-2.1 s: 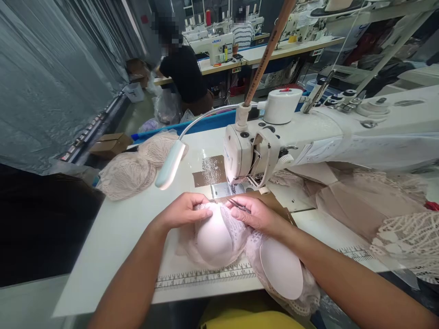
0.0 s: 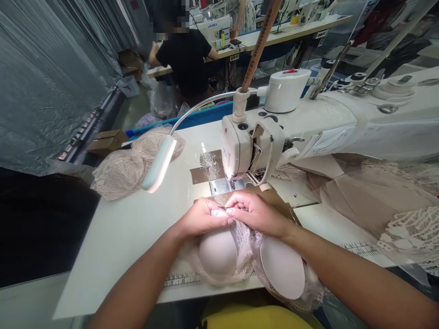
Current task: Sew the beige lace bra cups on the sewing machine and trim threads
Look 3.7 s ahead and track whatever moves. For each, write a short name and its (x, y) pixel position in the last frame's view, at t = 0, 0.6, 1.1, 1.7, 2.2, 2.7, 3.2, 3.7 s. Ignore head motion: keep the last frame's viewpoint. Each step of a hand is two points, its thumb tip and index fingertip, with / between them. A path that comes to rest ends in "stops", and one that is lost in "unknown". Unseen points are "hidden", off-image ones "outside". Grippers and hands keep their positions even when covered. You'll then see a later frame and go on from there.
beige lace padded bra cup: (221, 250) (224, 230) (224, 215) (220, 203) (217, 199) (213, 207) (219, 227) (216, 254)
black metal thread snips: (230, 208) (249, 200) (245, 206) (241, 207) (239, 208) (245, 204) (247, 205) (258, 207)
left hand: (235, 222)/(226, 227) (211, 201)/(204, 206) (232, 209)/(233, 196) (223, 201)/(226, 197) (220, 197)/(223, 192) (215, 206)/(219, 191) (207, 209)/(207, 208) (207, 242)/(205, 226)
right hand: (228, 211)/(229, 212) (244, 204)/(241, 206) (247, 207)/(238, 204) (248, 208)/(236, 197) (251, 208)/(236, 196) (248, 205)/(243, 208) (246, 206)/(251, 213) (250, 213)/(243, 206)

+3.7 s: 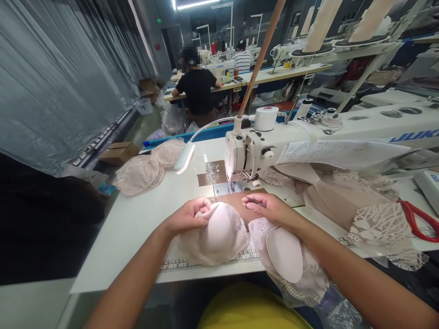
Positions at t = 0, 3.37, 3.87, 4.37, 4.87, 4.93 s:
beige lace padded bra cup: (218, 234) hidden hidden (240, 231) (231, 221) (231, 221)
black metal thread snips: (252, 201) hidden hidden (245, 205) stops

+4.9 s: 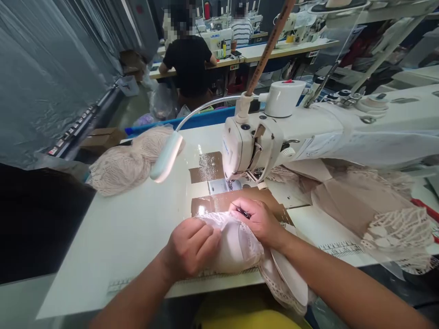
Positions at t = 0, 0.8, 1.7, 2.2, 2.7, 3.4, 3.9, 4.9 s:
beige lace padded bra cup: (232, 243) (223, 247) (215, 250) (194, 252) (107, 149) (111, 161) (116, 173) (116, 173)
beige lace padded bra cup: (287, 276) (287, 276) (304, 268) (265, 241) (139, 140) (157, 144) stops
black metal thread snips: (244, 213) (241, 220) (306, 233) (282, 218) (256, 220) (225, 223) (384, 207) (420, 246)
left hand: (216, 237)/(221, 235) (221, 231)/(219, 200) (208, 237)/(195, 240) (158, 262)/(165, 259) (61, 167)/(60, 168) unknown
right hand: (230, 210)/(235, 218) (229, 223)/(240, 228) (294, 236)/(295, 235) (267, 223)/(267, 224) (146, 153)/(133, 144) (228, 218)/(219, 215) (367, 206)/(365, 207) (369, 230)/(363, 235)

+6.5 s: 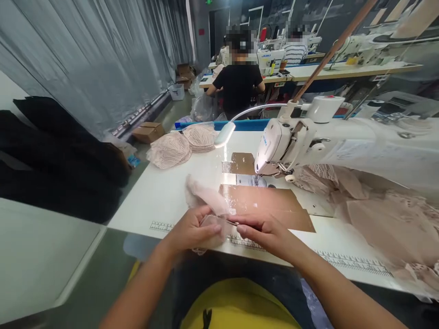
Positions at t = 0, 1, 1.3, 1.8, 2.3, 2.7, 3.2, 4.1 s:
black metal thread snips: (244, 225) (278, 220) (294, 220) (325, 220) stops
beige lace and mesh cup piece: (208, 212) (212, 209) (213, 221) (200, 202) (177, 188) stops
beige lace and mesh cup piece: (388, 228) (388, 228) (388, 228) (338, 226) (294, 224) (292, 245) (292, 270) (295, 250)
left hand: (222, 226)/(223, 220) (222, 230)/(224, 231) (238, 231)/(246, 238) (214, 212)/(216, 200) (217, 228)/(217, 195) (227, 239)/(235, 238) (270, 287)/(269, 222) (248, 227)/(265, 243)
right hand: (239, 228)/(225, 218) (265, 221)/(255, 211) (299, 224)/(292, 211) unknown

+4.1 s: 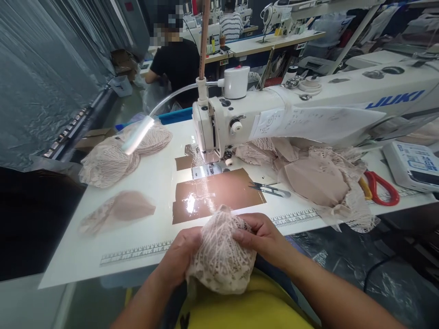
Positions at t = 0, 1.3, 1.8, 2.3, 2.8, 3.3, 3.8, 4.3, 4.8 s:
beige lace and mesh cup piece: (222, 252) (204, 248) (208, 245) (212, 240) (215, 237) (217, 229) (202, 200) (193, 183) (194, 187)
left hand: (195, 230)/(217, 237) (204, 256)/(209, 233) (205, 239)/(209, 241) (205, 231)/(207, 247) (212, 226)/(209, 235) (215, 223)/(212, 227) unknown
right hand: (237, 233)/(240, 243) (210, 237)/(219, 244) (211, 234)/(217, 243) (211, 230)/(216, 237) (216, 220)/(214, 223) (216, 212)/(221, 219) (235, 181)/(232, 185) (221, 187)/(216, 191) (222, 182)/(214, 181)

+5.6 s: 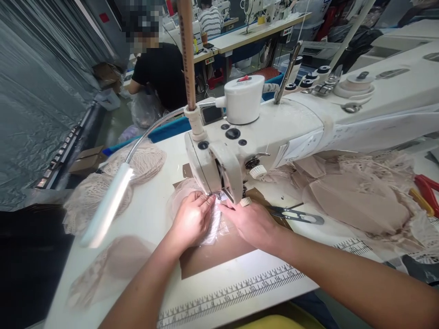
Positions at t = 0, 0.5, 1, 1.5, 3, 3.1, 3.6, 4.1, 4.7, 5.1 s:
beige lace and mesh cup piece: (110, 268) (110, 268) (100, 302) outside outside outside outside outside outside outside
beige lace and mesh cup piece: (200, 213) (185, 217) (118, 278) stops
left hand: (212, 207)/(216, 208) (204, 210)/(206, 195) (96, 279)/(102, 286) (173, 321)/(182, 298) outside/(228, 279) outside/(223, 287) outside/(216, 278) (196, 321)/(195, 291) (188, 314)/(197, 305) outside
right hand: (237, 211)/(222, 207) (233, 210)/(220, 203) (226, 225)/(218, 216) outside/(201, 300) outside/(257, 321) outside/(257, 326) (252, 316)/(240, 277) outside (239, 326)/(252, 318) outside

